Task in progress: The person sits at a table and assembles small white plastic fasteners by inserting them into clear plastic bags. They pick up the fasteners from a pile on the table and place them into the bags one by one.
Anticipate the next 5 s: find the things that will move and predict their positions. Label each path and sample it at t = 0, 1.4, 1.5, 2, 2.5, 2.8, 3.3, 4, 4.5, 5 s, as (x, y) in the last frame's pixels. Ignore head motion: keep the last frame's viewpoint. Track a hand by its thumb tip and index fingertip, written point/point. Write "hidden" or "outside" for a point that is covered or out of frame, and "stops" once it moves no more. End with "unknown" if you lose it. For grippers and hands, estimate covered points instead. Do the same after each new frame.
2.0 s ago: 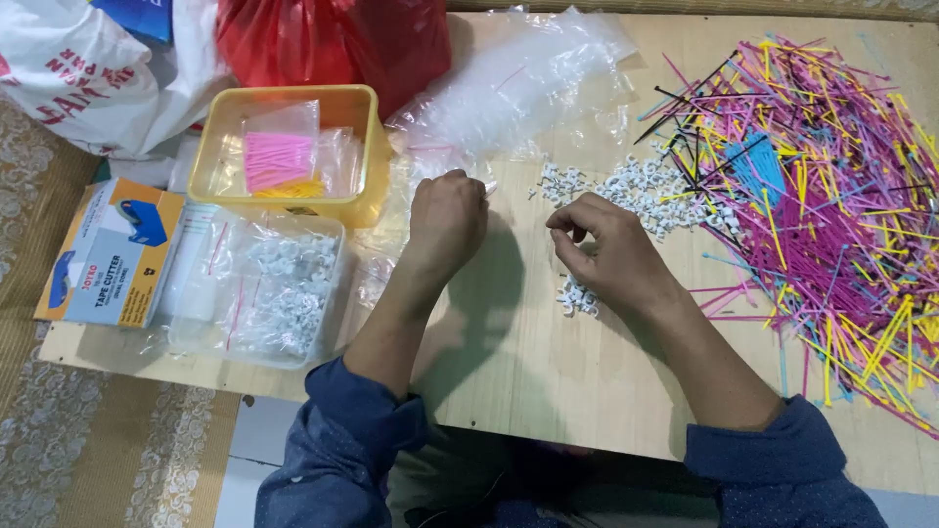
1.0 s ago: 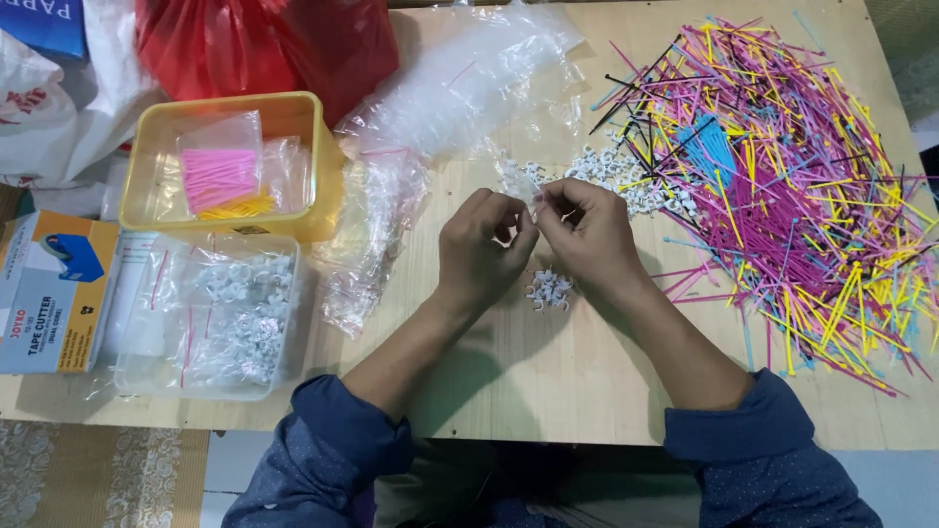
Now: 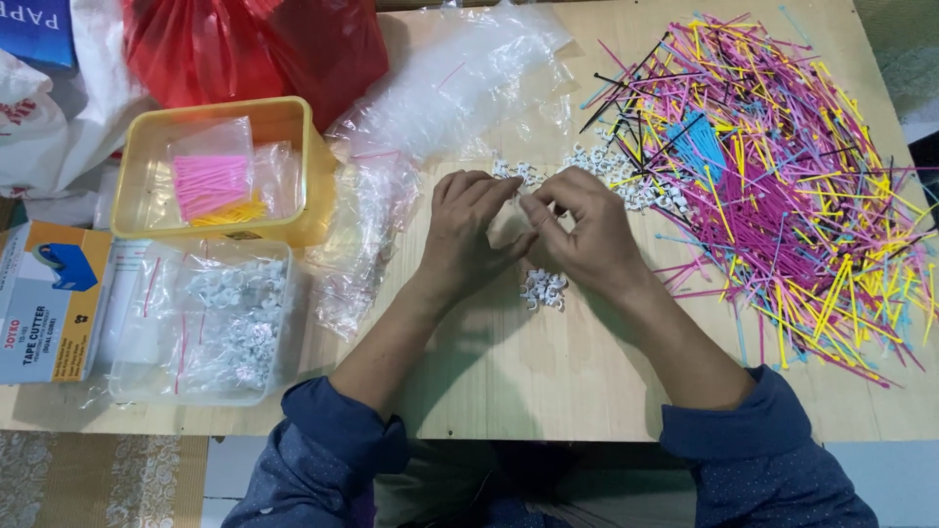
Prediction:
bunch of white plastic fasteners: (544, 289) (543, 259) (547, 247) (539, 221) (520, 234) (510, 228) (499, 223) (498, 226) (497, 238) (511, 239)
left hand: (528, 233)/(521, 179) (511, 247)/(514, 192) (517, 249)/(520, 195) (538, 247)/(534, 196) (536, 242)/(535, 193) (532, 235)/(524, 177) (525, 227)/(515, 168) (520, 235)/(516, 181) (521, 249)/(522, 197) (537, 252)/(534, 199)
right hand: (525, 192)/(529, 211) (539, 260)/(527, 248) (548, 237)/(531, 227) (551, 220)/(531, 201) (560, 203)/(546, 193) (572, 240)/(563, 225) (513, 297)/(537, 246) (558, 288)/(538, 279) (558, 249)/(536, 235) (545, 234)/(532, 210)

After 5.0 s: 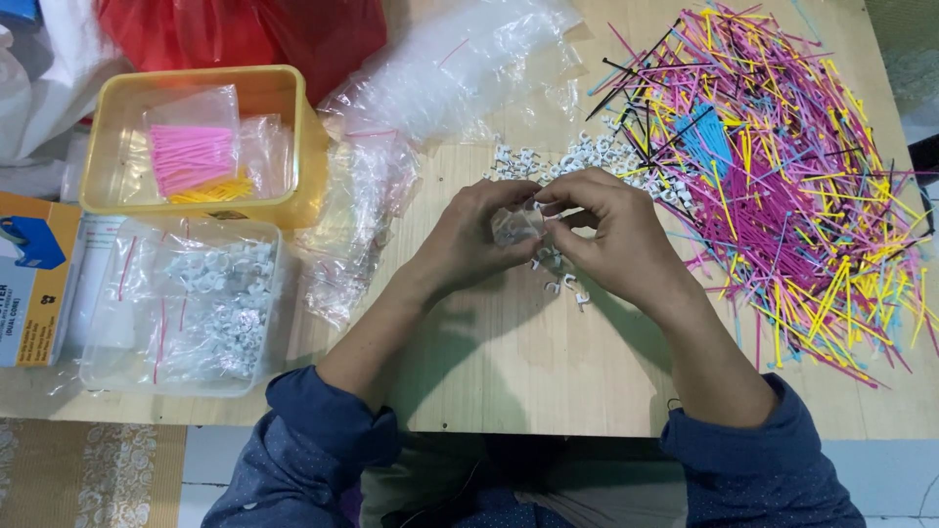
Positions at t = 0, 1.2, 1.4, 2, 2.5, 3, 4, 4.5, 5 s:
small clear zip bag: (516, 224) (505, 205) (504, 204) (501, 208) (500, 220) (515, 225) (502, 215) stops
bunch of white plastic fasteners: (514, 229) (501, 213) (500, 213) (497, 216) (494, 226) (510, 231) (498, 222) stops
left hand: (540, 243)/(539, 187) (531, 221)/(526, 163) (527, 220)/(526, 160) (525, 225)/(526, 165) (517, 237)/(522, 180) (533, 245)/(541, 189) (523, 234)/(525, 180) (518, 232)/(520, 177) (518, 240)/(521, 188)
right hand: (550, 225)/(538, 200) (598, 311)/(573, 235) (575, 275)/(555, 221) (552, 280)/(536, 263) (544, 254)/(537, 243) (555, 214)/(555, 195) (553, 269)/(538, 240) (538, 276)/(527, 269) (547, 244)/(533, 234)

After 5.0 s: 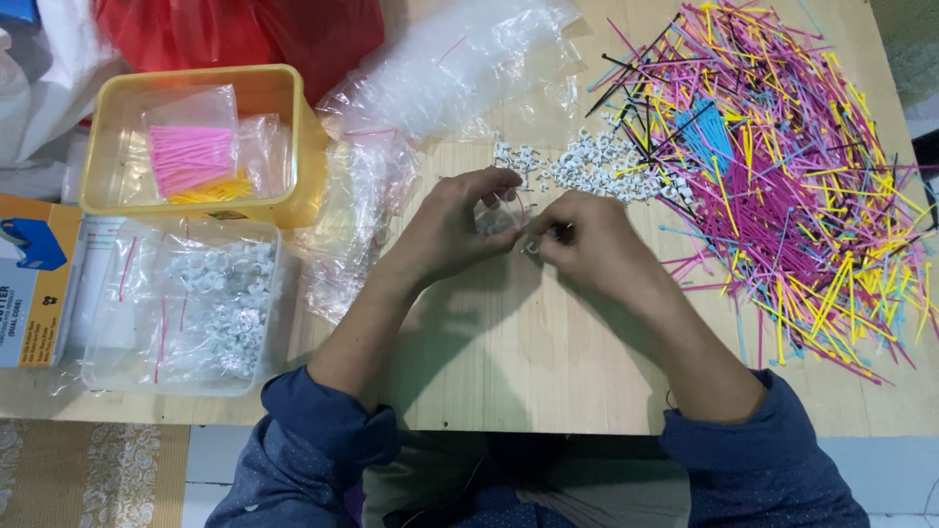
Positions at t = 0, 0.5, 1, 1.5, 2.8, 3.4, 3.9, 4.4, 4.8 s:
small clear zip bag: (499, 216) (506, 217) (497, 212) (498, 212) (513, 215) (525, 238) (514, 241) (511, 227) (517, 214)
bunch of white plastic fasteners: (494, 221) (499, 223) (493, 218) (494, 218) (508, 223) (535, 253) (521, 253) (511, 247) (511, 239)
left hand: (517, 236)/(519, 184) (522, 238)/(527, 183) (514, 232)/(519, 177) (518, 234)/(518, 181) (534, 231)/(532, 169) (496, 226)/(493, 223) (497, 229)/(490, 225) (512, 219)/(510, 198) (514, 225)/(513, 202)
right hand: (546, 240)/(532, 230) (555, 195)/(547, 182) (536, 256)/(526, 251) (552, 231)/(541, 222) (544, 204)/(536, 188) (538, 213)/(534, 211) (526, 231)/(524, 235) (523, 218)/(516, 193) (534, 198)/(531, 174)

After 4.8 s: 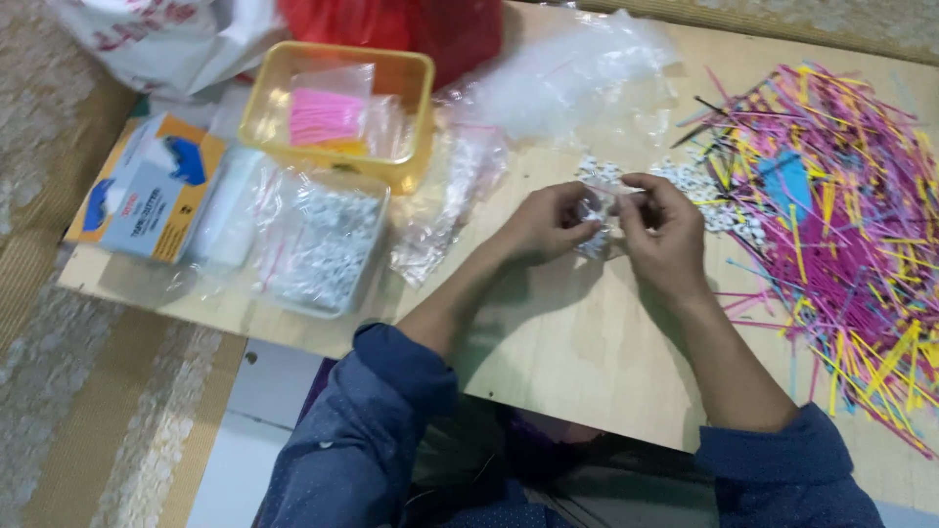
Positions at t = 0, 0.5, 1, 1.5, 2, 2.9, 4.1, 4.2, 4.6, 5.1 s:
small clear zip bag: (596, 220) (400, 194) (338, 192) stops
bunch of white plastic fasteners: (593, 236) (396, 200) hidden hidden hidden hidden hidden hidden hidden hidden
left hand: (598, 224)/(599, 204) (412, 204)/(398, 191) (492, 194)/(484, 155) (650, 196)/(665, 180) (645, 177)/(658, 173) (641, 188)/(647, 186) (641, 178)/(645, 177) (638, 188)/(641, 187) (618, 241)/(620, 238) (612, 203)/(617, 191)
right hand: (625, 200)/(627, 178) (547, 249)/(547, 226) (595, 220)/(599, 208) (764, 178)/(758, 169) (689, 190)/(680, 165) (689, 184)/(676, 173) (681, 190)/(678, 182) (675, 202)/(670, 193) (662, 227)/(646, 221) (641, 198)/(637, 181)

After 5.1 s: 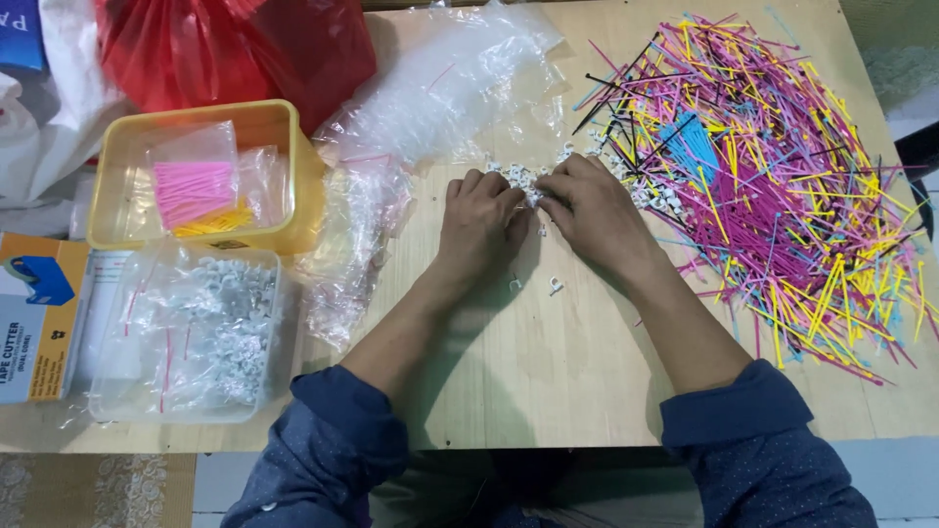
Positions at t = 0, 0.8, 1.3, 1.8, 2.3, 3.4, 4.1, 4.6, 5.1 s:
left hand: (518, 212)/(519, 200) (532, 214)/(532, 205) (515, 217)/(514, 211) (526, 281)/(526, 261) (513, 280)/(519, 262) (487, 185)/(496, 171) (485, 189)/(488, 185) (518, 269)/(521, 259) (490, 211)/(501, 196)
right hand: (543, 203)/(535, 186) (544, 200)/(540, 186) (537, 201)/(530, 188) (539, 198)/(523, 196) (543, 191)/(538, 185) (567, 202)/(559, 189) (543, 186)/(540, 177) (546, 184)/(552, 178) (557, 170)/(564, 173)

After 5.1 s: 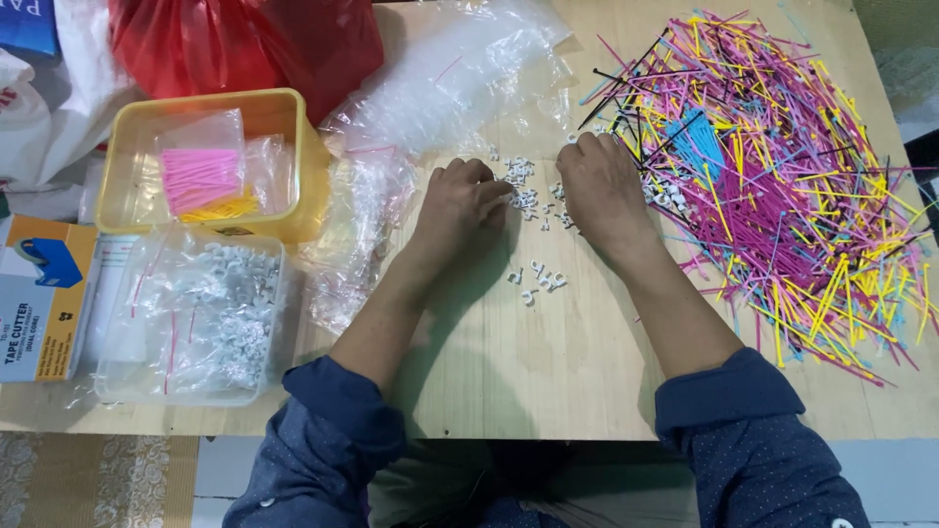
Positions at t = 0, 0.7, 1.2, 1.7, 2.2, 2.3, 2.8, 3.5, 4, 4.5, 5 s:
left hand: (495, 204)/(506, 189) (508, 201)/(508, 207) (513, 208)/(518, 209) (540, 270)/(546, 259) (516, 293)/(531, 261) (519, 293)/(534, 263) (535, 277)/(544, 255) (528, 267)/(540, 252) stops
right hand: (562, 164)/(570, 167) (560, 247)/(559, 257) (628, 229)/(627, 227) (595, 246)/(599, 235) (589, 240)/(595, 250) (585, 243)/(596, 246) (581, 250)/(588, 269) (589, 184)/(581, 173) (582, 186)/(571, 179) (584, 192)/(576, 178) (582, 188)/(579, 169)

